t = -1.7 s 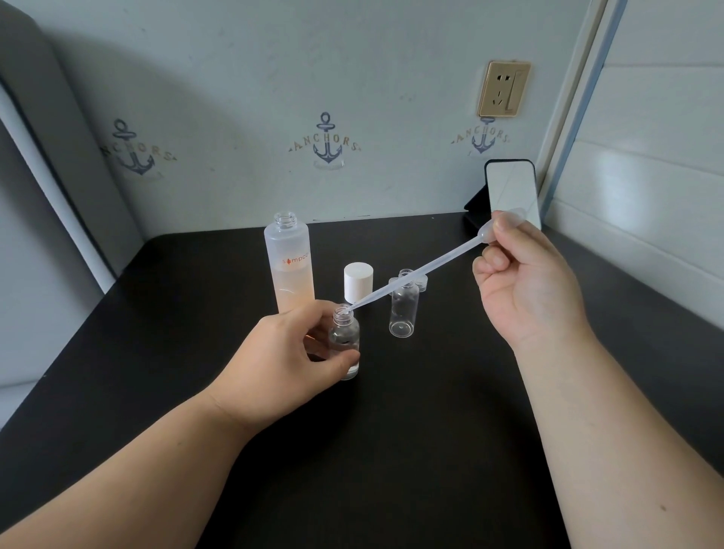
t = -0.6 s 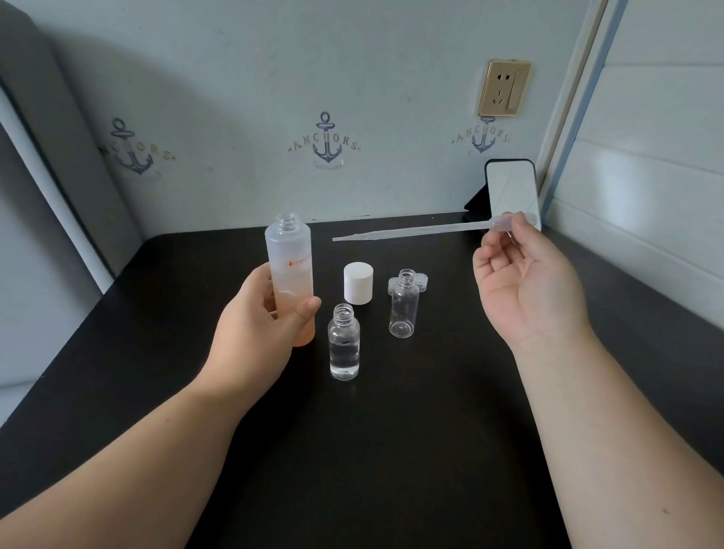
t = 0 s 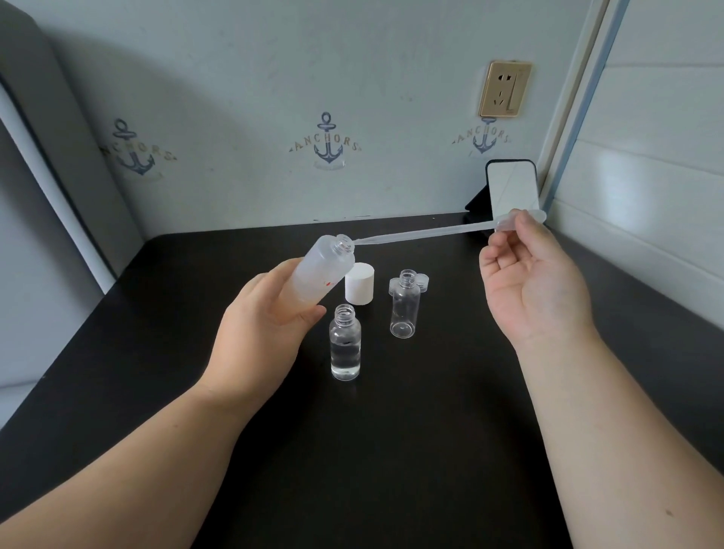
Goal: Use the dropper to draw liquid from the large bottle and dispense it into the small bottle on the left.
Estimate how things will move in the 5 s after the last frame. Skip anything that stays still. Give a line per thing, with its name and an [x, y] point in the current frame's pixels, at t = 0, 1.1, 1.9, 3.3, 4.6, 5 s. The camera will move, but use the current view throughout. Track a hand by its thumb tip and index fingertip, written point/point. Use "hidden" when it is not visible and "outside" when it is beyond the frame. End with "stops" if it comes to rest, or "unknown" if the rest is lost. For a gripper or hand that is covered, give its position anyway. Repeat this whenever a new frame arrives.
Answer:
translucent plastic dropper: [449, 230] [393, 270] [438, 242] [442, 260] stops
large frosted orange bottle: [310, 283] [321, 297] [316, 293] [295, 279] stops
left hand: [314, 308]/[308, 262] [319, 319]/[314, 270] [316, 315]/[304, 265] [279, 311]/[292, 291] [353, 368]/[354, 339] [354, 367]/[355, 338]
right hand: [511, 217]/[511, 220] [418, 258]/[415, 248] [500, 222]/[494, 225] [495, 224]/[495, 229] [492, 224]/[500, 222] [490, 224]/[499, 220]

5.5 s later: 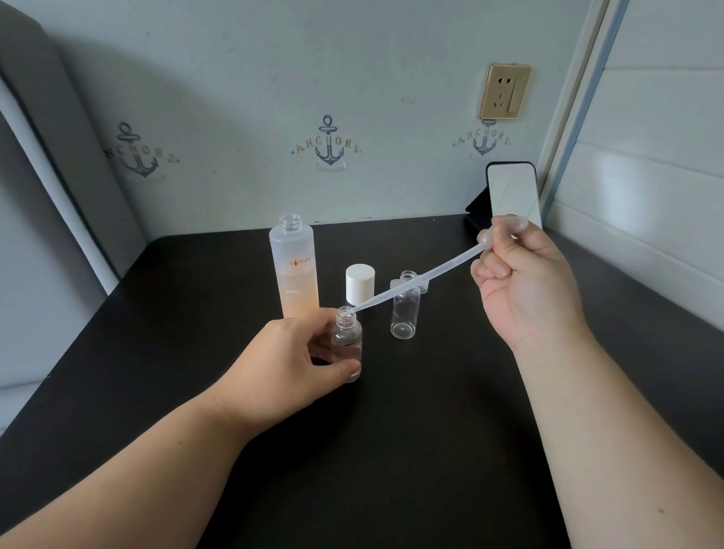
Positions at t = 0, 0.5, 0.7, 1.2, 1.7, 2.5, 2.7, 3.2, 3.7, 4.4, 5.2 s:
translucent plastic dropper: [442, 268] [441, 262] [441, 261] [440, 261] [440, 250] [439, 225] [441, 224] [429, 247] [395, 269] [425, 244] [442, 259]
large frosted orange bottle: [296, 281] [296, 281] [296, 281] [296, 281] [296, 281] [303, 281] [309, 282] [316, 291] [326, 297] [315, 290] [283, 278]
left hand: [354, 367]/[354, 341] [355, 367]/[355, 330] [356, 365]/[349, 323] [356, 365]/[352, 328] [313, 302]/[317, 305] [320, 301]/[308, 274] [321, 304]/[313, 273] [314, 314]/[304, 265] [323, 319]/[315, 269] [317, 311]/[303, 263] [306, 290]/[277, 269]
right hand: [487, 231]/[494, 232] [495, 229]/[491, 221] [496, 227]/[488, 220] [493, 227]/[489, 221] [505, 225]/[499, 226] [509, 217]/[505, 219] [512, 217]/[506, 219] [488, 225]/[489, 223] [414, 262]/[413, 252] [486, 227]/[482, 222] [505, 226]/[501, 229]

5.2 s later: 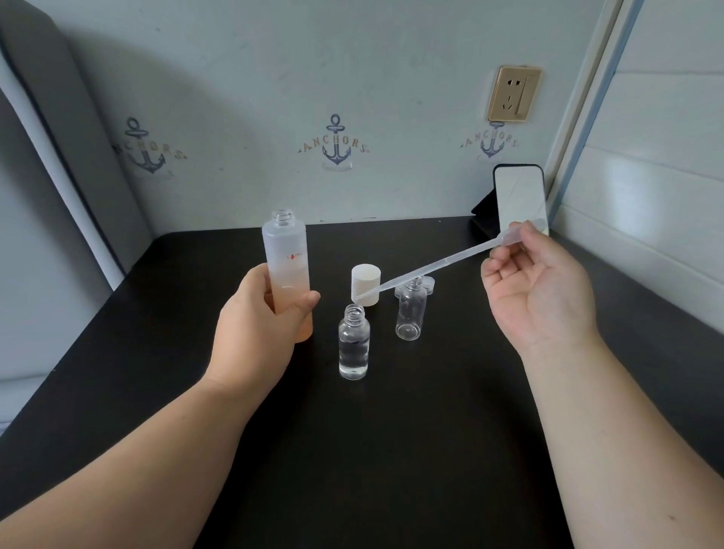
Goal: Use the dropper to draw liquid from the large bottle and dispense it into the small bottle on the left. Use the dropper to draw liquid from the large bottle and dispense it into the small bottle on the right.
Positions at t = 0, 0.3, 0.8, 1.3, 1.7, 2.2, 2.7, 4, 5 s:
translucent plastic dropper: [449, 260] [450, 263] [448, 263] [450, 263] [450, 263] [451, 263] [450, 264] [462, 242] [473, 241]
small clear bottle with liquid: [354, 342] [354, 342] [354, 342] [354, 342] [354, 341] [354, 341] [354, 342] [371, 300] hidden
left hand: [312, 289]/[284, 268] [312, 290]/[281, 258] [361, 344]/[350, 298] [366, 367]/[355, 345] [366, 367]/[353, 348] [368, 368]/[362, 346] [364, 366]/[353, 348] [374, 310]/[362, 298] [435, 295]/[426, 252]
right hand: [514, 228]/[510, 231] [506, 230]/[505, 234] [505, 229]/[506, 237] [506, 229]/[508, 236] [505, 230]/[510, 237] [505, 229]/[511, 232] [504, 230]/[503, 235] [507, 246]/[499, 246] [514, 247]/[508, 245]

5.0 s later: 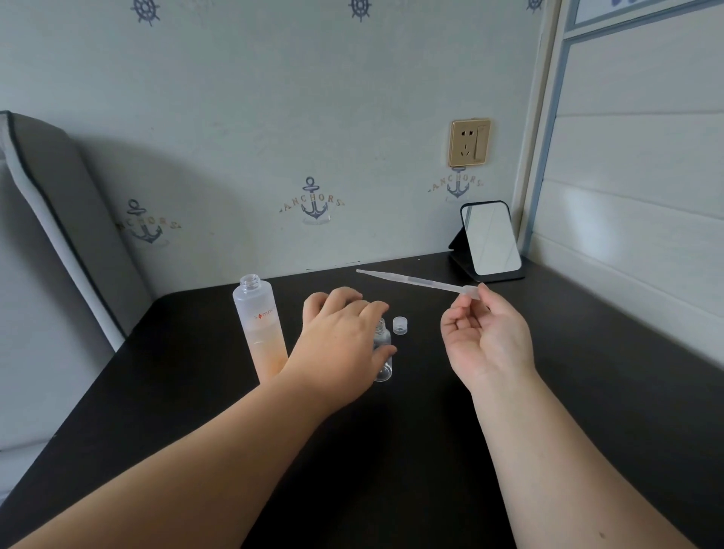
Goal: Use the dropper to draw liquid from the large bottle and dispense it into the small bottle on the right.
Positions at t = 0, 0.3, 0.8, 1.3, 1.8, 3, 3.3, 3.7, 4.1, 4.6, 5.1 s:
translucent plastic dropper: [430, 283] [431, 284] [410, 295] [403, 311] [399, 311] [403, 310] [405, 310] [408, 302] [414, 298] [392, 289] [395, 279]
small clear near-empty bottle: [382, 345] [381, 341] [316, 387] [313, 381] [309, 380] [314, 388] [314, 388] [318, 389] stops
left hand: [397, 337]/[387, 297] [391, 343]/[382, 305] [327, 391]/[316, 330] [325, 392]/[313, 372] [321, 389]/[315, 364] [336, 408]/[330, 375] [339, 411]/[333, 372] [346, 415]/[313, 383] [238, 340]/[241, 338] [284, 350]/[268, 329] [285, 359]/[278, 331]
right hand: [467, 286]/[462, 284] [469, 285]/[462, 283] [452, 289]/[449, 288] [443, 288]/[439, 286] [444, 285]/[439, 287] [446, 274]/[447, 274] [446, 276]/[449, 273] [455, 274]/[456, 277] [458, 277]/[454, 274] [448, 275]/[443, 275] [451, 269]/[446, 273]

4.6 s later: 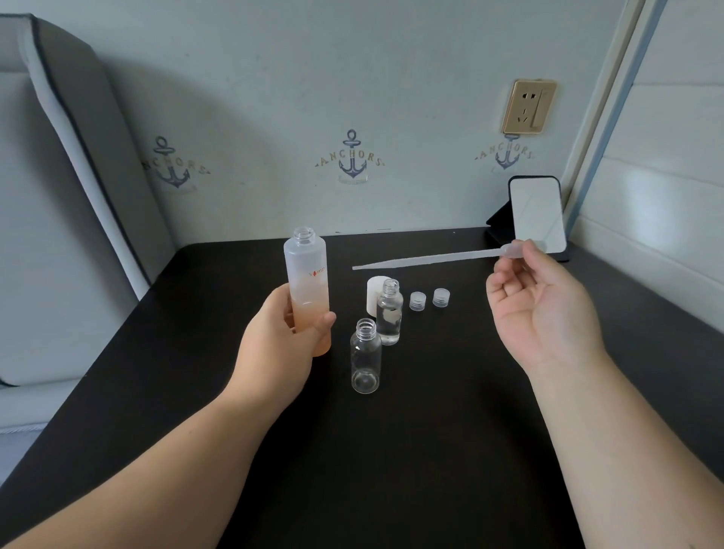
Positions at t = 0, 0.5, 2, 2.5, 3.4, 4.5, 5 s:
translucent plastic dropper: [449, 257] [456, 245] [419, 278] [453, 257] [464, 275] [468, 277] [461, 279]
large frosted orange bottle: [309, 292] [323, 293] [337, 310] [327, 304] [300, 289] stops
left hand: [327, 311]/[312, 288] [329, 320]/[328, 289] [332, 331]/[324, 284] [323, 327]/[313, 283] [321, 307]/[296, 289] [367, 367]/[366, 326] [369, 368]/[369, 326]
right hand: [517, 246]/[511, 245] [524, 240]/[519, 243] [459, 265]/[450, 259] [521, 243]/[510, 243] [520, 250]/[520, 253] [521, 245]/[520, 250] [512, 245]/[516, 248]

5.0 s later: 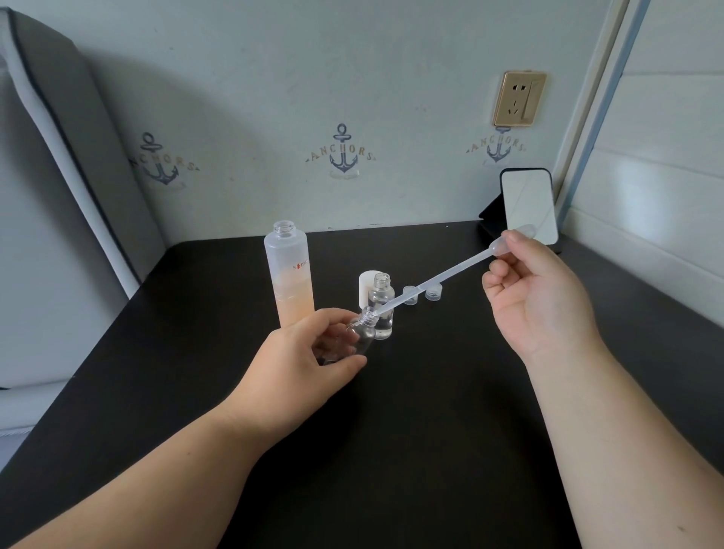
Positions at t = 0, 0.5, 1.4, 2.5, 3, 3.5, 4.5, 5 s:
translucent plastic dropper: [451, 272] [450, 275] [462, 264] [431, 245] [443, 241] [425, 266] [419, 267] [456, 249]
large frosted orange bottle: [291, 284] [291, 284] [291, 284] [298, 290] [308, 290] [327, 306] [327, 306] [319, 300]
small clear near-empty bottle: [353, 342] [355, 343] [362, 349] [358, 355] stops
left hand: [361, 362]/[360, 320] [363, 362]/[361, 321] [375, 375]/[366, 321] [315, 304]/[299, 271] [318, 311]/[313, 273] [326, 329]/[321, 281] [327, 329]/[318, 279] [320, 321]/[307, 274]
right hand: [502, 236]/[505, 239] [498, 240]/[501, 239] [516, 239]/[513, 242] [501, 237]/[494, 239] [508, 235]/[501, 238] [478, 248]/[482, 247] [474, 248]/[465, 243] [518, 232]/[509, 235]

